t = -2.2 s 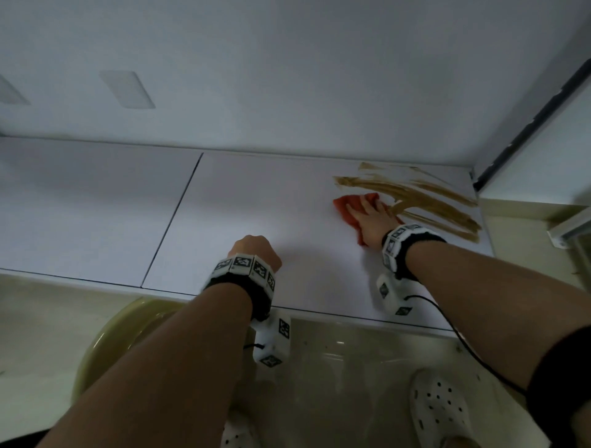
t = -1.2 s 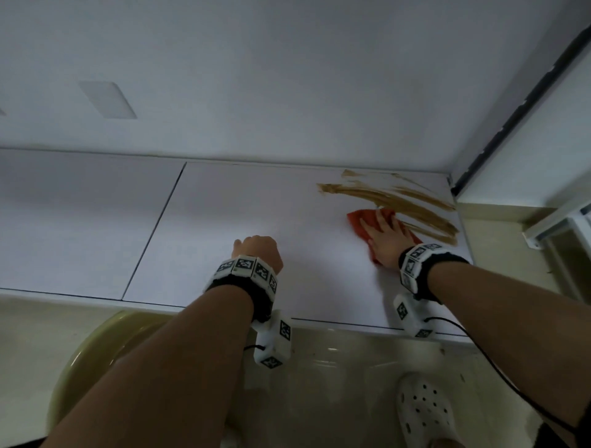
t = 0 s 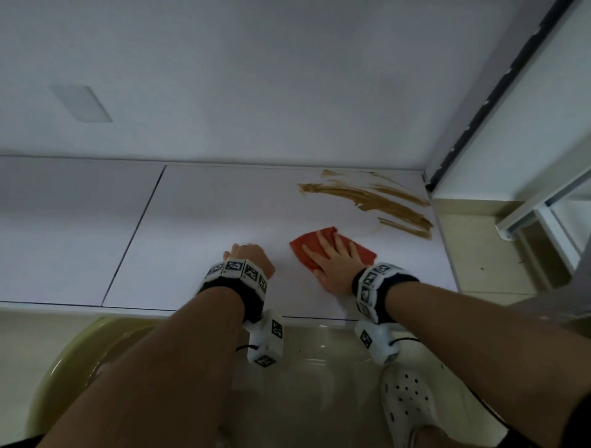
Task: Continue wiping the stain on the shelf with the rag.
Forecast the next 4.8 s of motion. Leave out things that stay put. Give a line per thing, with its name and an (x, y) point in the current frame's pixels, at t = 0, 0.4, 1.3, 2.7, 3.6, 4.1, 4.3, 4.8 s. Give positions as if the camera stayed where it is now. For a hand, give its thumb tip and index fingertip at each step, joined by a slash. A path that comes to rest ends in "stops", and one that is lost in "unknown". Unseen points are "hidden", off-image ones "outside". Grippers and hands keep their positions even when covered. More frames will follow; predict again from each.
orange-red rag: (327, 248) (339, 228) (350, 228) (401, 250) (421, 248) (416, 221) (427, 213) (390, 236)
left hand: (259, 265)/(254, 263) (256, 261)/(256, 257) (259, 263)/(259, 261) (275, 265)/(265, 266) (304, 255)/(300, 245) (301, 250)/(307, 241) stops
right hand: (314, 268)/(304, 244) (326, 245)/(324, 223) (331, 244)/(333, 221) (375, 259)/(379, 234) (394, 254)/(404, 233) (393, 227)/(404, 209) (406, 220)/(418, 204) (363, 243)/(371, 221)

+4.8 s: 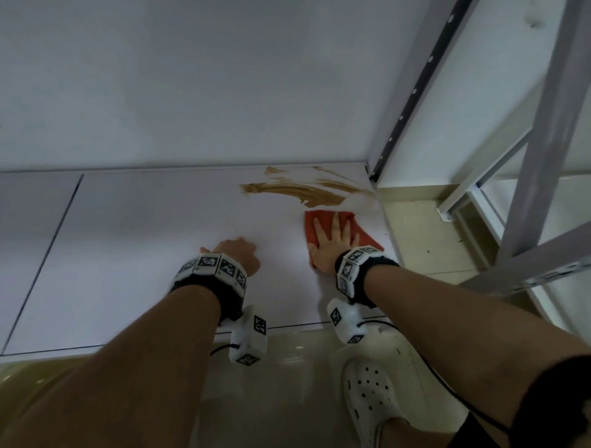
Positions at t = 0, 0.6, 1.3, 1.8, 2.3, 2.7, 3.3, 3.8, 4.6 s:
orange-red rag: (336, 233) (359, 210) (338, 208) (370, 222) (286, 254) (240, 238) (224, 246) (228, 236) (231, 221)
left hand: (245, 259)/(249, 248) (241, 258)/(250, 243) (245, 257)/(251, 242) (237, 261)/(251, 242) (214, 251)/(222, 218) (196, 243)/(197, 212) (197, 240)/(199, 233) (220, 216)/(222, 225) (206, 219)/(217, 234)
right hand: (309, 243)/(317, 219) (335, 218)/(349, 200) (314, 217)/(323, 197) (353, 233)/(364, 212) (275, 247)/(261, 232) (243, 216)/(230, 213) (224, 236)/(229, 230) (230, 213)/(225, 229) (241, 186)/(229, 199)

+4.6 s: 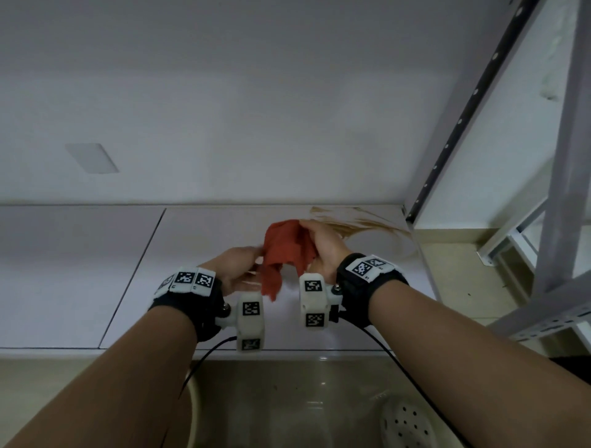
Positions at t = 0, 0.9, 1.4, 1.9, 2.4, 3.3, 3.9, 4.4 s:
orange-red rag: (287, 249) (289, 272) (322, 274) (320, 268) (405, 248) (400, 250) (389, 229) (387, 252)
left hand: (269, 247)/(275, 259) (275, 247)/(278, 248) (266, 271)/(274, 267) (276, 274)/(282, 259) (281, 276)/(282, 269) (276, 274)/(280, 265) (279, 273)/(279, 271) (282, 272)/(277, 278)
right hand: (298, 222)/(286, 232) (291, 266)/(291, 260) (311, 285)/(313, 263) (312, 284)/(303, 259) (397, 266)/(394, 241) (387, 267)/(386, 241) (379, 249)/(376, 223) (369, 264)/(369, 239)

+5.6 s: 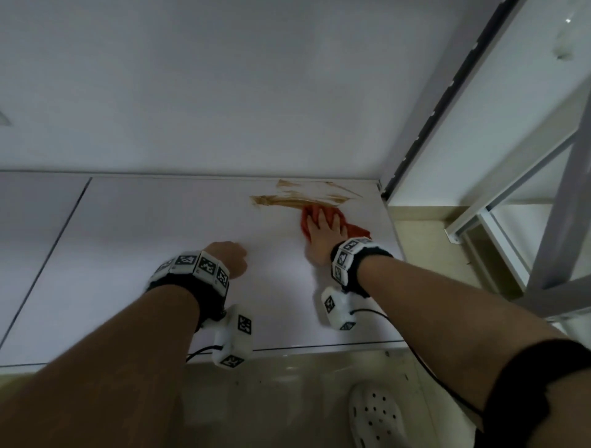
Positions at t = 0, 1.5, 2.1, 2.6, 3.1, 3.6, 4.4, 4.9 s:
orange-red rag: (328, 224) (323, 229) (366, 209) (328, 205) (357, 196) (330, 183) (334, 190) (303, 200)
left hand: (237, 256)/(241, 247) (239, 254)/(239, 249) (237, 256)/(241, 248) (237, 258)/(239, 249) (234, 258)/(241, 246) (233, 259)/(241, 247) (225, 255)/(240, 242) (228, 253)/(240, 244)
right hand: (310, 245)/(311, 213) (299, 242)/(303, 216) (344, 218)/(359, 199) (309, 217)/(319, 197) (337, 204)/(351, 186) (318, 194)/(319, 181) (326, 202)/(323, 187) (293, 217)/(282, 196)

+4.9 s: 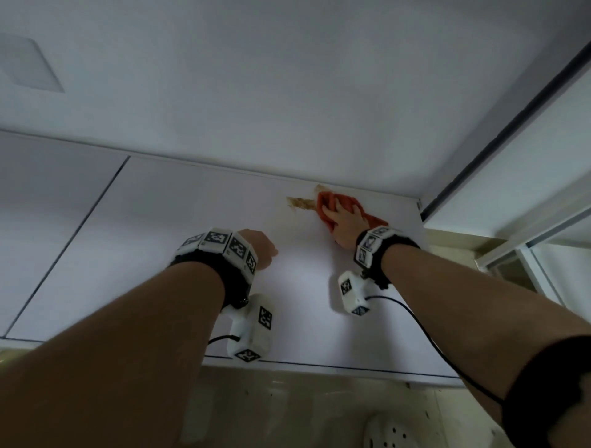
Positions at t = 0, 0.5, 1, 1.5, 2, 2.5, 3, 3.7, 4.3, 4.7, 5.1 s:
orange-red rag: (343, 210) (353, 198) (323, 186) (285, 198) (366, 210) (329, 193) (261, 198) (263, 226) (407, 222) (366, 246) (304, 284)
left hand: (264, 254)/(275, 247) (234, 231)/(248, 227) (218, 239)/(234, 234) (222, 241)/(226, 241) (223, 243)/(226, 244) (220, 247)/(226, 244) (207, 232)/(223, 230) (216, 224)/(222, 226) (251, 231)/(254, 232) (238, 251)/(250, 247) (233, 278)/(251, 271)
right hand: (330, 226)/(320, 202) (338, 204)/(342, 191) (311, 196)/(308, 180) (276, 216)/(266, 197) (359, 227)/(346, 203) (312, 207)/(312, 189) (254, 218)/(238, 199) (267, 252)/(238, 229) (393, 241)/(387, 215) (350, 270)/(333, 235) (309, 314)/(274, 285)

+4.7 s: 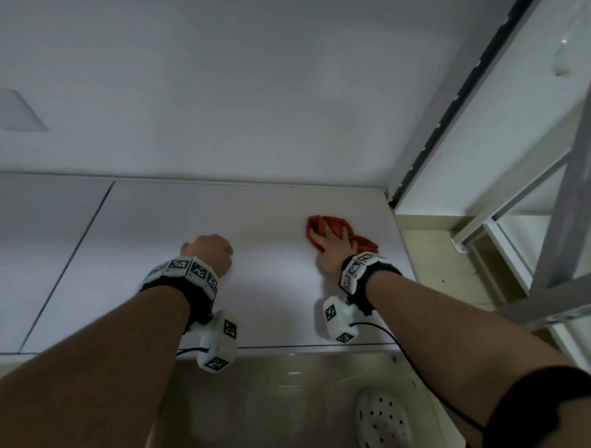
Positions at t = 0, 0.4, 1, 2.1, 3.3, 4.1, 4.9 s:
orange-red rag: (336, 236) (282, 275) (367, 298) (280, 280) (296, 247) (313, 286) (328, 217)
left hand: (219, 253)/(231, 249) (215, 277)/(232, 269) (236, 282)/(254, 278) (256, 273)/(263, 263) (174, 281)/(189, 265) (187, 289)/(203, 276) (179, 253)/(181, 239)
right hand: (323, 259)/(306, 230) (288, 301)/(255, 280) (347, 328)/(330, 286) (276, 265)/(279, 256) (305, 270)/(286, 243) (328, 299)/(315, 276) (317, 235)/(320, 208)

